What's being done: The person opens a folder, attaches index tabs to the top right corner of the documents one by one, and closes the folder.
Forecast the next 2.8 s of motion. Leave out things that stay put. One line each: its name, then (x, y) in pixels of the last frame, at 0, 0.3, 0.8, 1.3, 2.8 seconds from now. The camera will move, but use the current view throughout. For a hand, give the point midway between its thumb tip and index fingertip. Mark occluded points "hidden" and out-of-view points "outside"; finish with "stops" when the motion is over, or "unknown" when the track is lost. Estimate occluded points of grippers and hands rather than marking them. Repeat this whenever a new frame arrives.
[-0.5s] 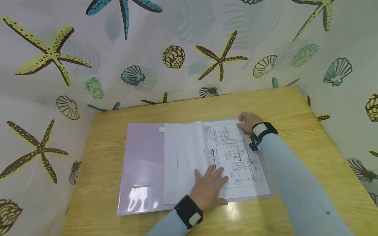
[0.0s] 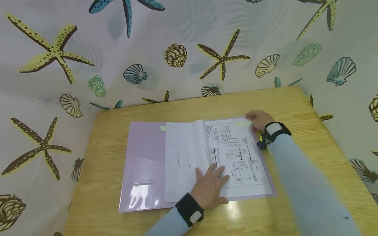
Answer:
left hand: (229, 186) (229, 186) (212, 179) (130, 175) unknown
right hand: (247, 118) (253, 122) (247, 157) (255, 161) unknown

